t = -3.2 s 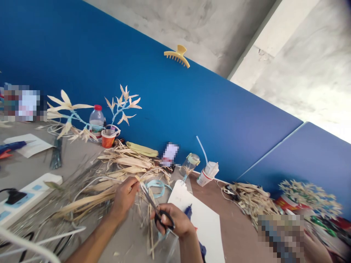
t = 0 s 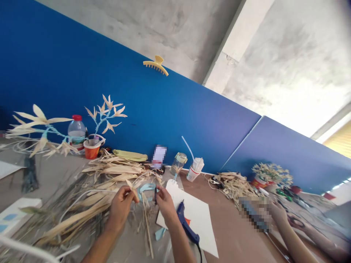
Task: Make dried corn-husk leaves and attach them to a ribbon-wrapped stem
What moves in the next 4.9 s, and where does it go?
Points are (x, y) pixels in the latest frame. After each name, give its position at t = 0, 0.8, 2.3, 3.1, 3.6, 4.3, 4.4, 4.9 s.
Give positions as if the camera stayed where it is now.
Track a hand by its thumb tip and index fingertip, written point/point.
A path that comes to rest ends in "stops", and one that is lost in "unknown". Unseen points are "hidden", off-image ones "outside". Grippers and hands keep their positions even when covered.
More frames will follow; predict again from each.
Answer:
black-handled scissors: (156, 194) (161, 196) (160, 201) (158, 202) (157, 204) (155, 205) (154, 207) (152, 210)
left hand: (136, 190)/(134, 194) (141, 190)/(139, 194) (137, 195)/(138, 200) (137, 196)/(141, 194) (138, 194)/(141, 186) (134, 189)/(135, 195) (133, 189)/(134, 193) (130, 192)/(135, 189)
right hand: (153, 193)/(153, 187) (158, 200)/(157, 192) (159, 206)/(154, 199) (156, 206)/(152, 201) (159, 209)/(151, 204) (157, 212)/(149, 208) (156, 214)/(147, 210) (155, 216)/(146, 216)

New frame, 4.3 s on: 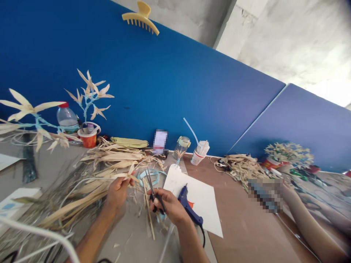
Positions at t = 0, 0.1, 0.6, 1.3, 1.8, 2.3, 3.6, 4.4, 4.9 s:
black-handled scissors: (152, 192) (151, 195) (149, 198) (149, 199) (149, 199) (155, 199) (153, 204) (158, 207) (155, 202)
left hand: (130, 177)/(133, 182) (129, 177)/(132, 180) (128, 179)/(133, 176) (127, 180)/(135, 176) (127, 180)/(135, 175) (128, 178)/(132, 180) (133, 181)/(137, 184) (130, 179)/(133, 183) (127, 180)/(135, 176)
right hand: (153, 200)/(147, 195) (151, 202)/(145, 197) (151, 205)/(143, 203) (151, 207)/(144, 205) (150, 207)/(144, 206) (157, 204)/(149, 204) (159, 212)/(148, 212) (164, 216)/(153, 214) (160, 209)/(151, 209)

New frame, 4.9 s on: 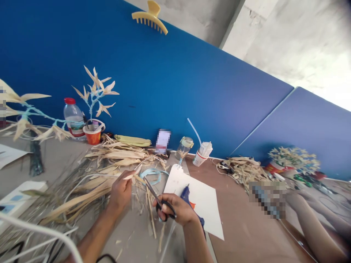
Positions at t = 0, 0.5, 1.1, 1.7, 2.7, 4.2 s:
black-handled scissors: (158, 201) (158, 200) (158, 200) (163, 189) (154, 183) (159, 180)
left hand: (130, 178)/(138, 174) (131, 179)/(138, 175) (131, 179)/(139, 174) (133, 178)/(136, 179) (140, 175)/(141, 177) (135, 172)/(135, 174)
right hand: (163, 208)/(153, 207) (162, 208)/(153, 207) (159, 209)/(153, 206) (158, 193)/(156, 189) (156, 185)/(159, 181) (160, 174)/(156, 173)

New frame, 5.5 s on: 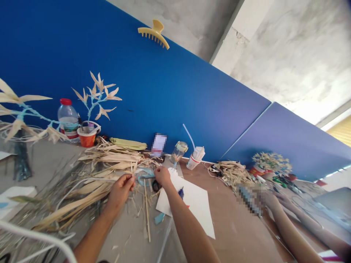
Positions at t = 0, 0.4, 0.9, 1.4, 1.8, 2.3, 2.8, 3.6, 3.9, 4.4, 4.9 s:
small corn-husk leaf cluster: (133, 175) (134, 174) (134, 175) (144, 181) (146, 183) (147, 185) (147, 186) stops
left hand: (136, 177)/(135, 181) (136, 178)/(135, 181) (138, 178)/(136, 182) (146, 186)/(145, 184) (148, 188)/(146, 188) (147, 189)/(144, 188) (148, 191)/(145, 190) (148, 193)/(148, 191) (148, 193)/(144, 194) (147, 192)/(142, 196) (147, 192)/(144, 192)
right hand: (157, 172)/(154, 174) (156, 169)/(155, 176) (153, 172)/(153, 175) (156, 178)/(156, 182) (158, 181)/(158, 182) (158, 181)/(158, 182) (159, 180)/(158, 182) (156, 183)/(156, 185) stops

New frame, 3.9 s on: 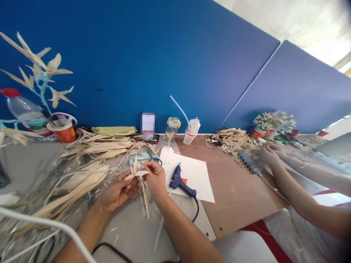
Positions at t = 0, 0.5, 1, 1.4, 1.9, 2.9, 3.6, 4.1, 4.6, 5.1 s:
small corn-husk leaf cluster: (136, 173) (135, 173) (135, 173) (135, 173) (136, 174) (131, 172) (134, 175) (118, 163) (131, 166) (123, 168)
left hand: (135, 178)/(132, 180) (134, 178)/(130, 181) (134, 177)/(132, 178) (134, 176)/(132, 177) (133, 178)/(132, 178) (128, 176)/(126, 176) (131, 177)/(130, 178) (120, 166)/(119, 171) (131, 169)/(132, 173) (132, 170)/(132, 167)
right hand: (142, 167)/(142, 169) (141, 167)/(141, 169) (139, 168)/(140, 170) (139, 167)/(141, 169) (141, 166)/(144, 169) (158, 154)/(157, 157) (169, 177)/(166, 177) (145, 169)/(142, 172) (140, 160)/(138, 161) (143, 161)/(144, 164)

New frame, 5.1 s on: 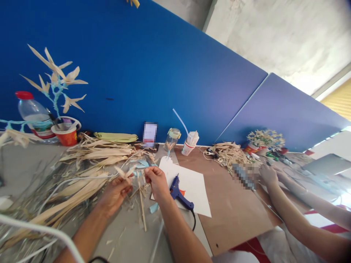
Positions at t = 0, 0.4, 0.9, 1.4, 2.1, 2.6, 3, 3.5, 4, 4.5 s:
small corn-husk leaf cluster: (126, 176) (134, 174) (128, 172) (125, 172) (133, 179) (132, 179) (128, 176) (127, 173) (133, 176) (133, 177)
long narrow corn-husk strip: (142, 205) (142, 205) (142, 207) (147, 188) (147, 196) (153, 198) (149, 194) (146, 197) (144, 195) (145, 194)
left hand: (134, 179)/(134, 175) (140, 181)/(138, 180) (133, 176)/(129, 177) (133, 176)/(130, 181) (137, 183)/(134, 187) (136, 184)/(134, 185) (135, 179)/(127, 186) (134, 177)/(132, 180) (138, 181)/(135, 183) (137, 182)/(136, 183)
right hand: (145, 169)/(146, 173) (140, 173)/(141, 177) (140, 185)/(141, 185) (144, 180)/(142, 178) (138, 182)/(134, 193) (144, 176)/(145, 187) (145, 170)/(140, 184) (140, 181)/(133, 179) (138, 181)/(135, 186) (140, 180)/(139, 187)

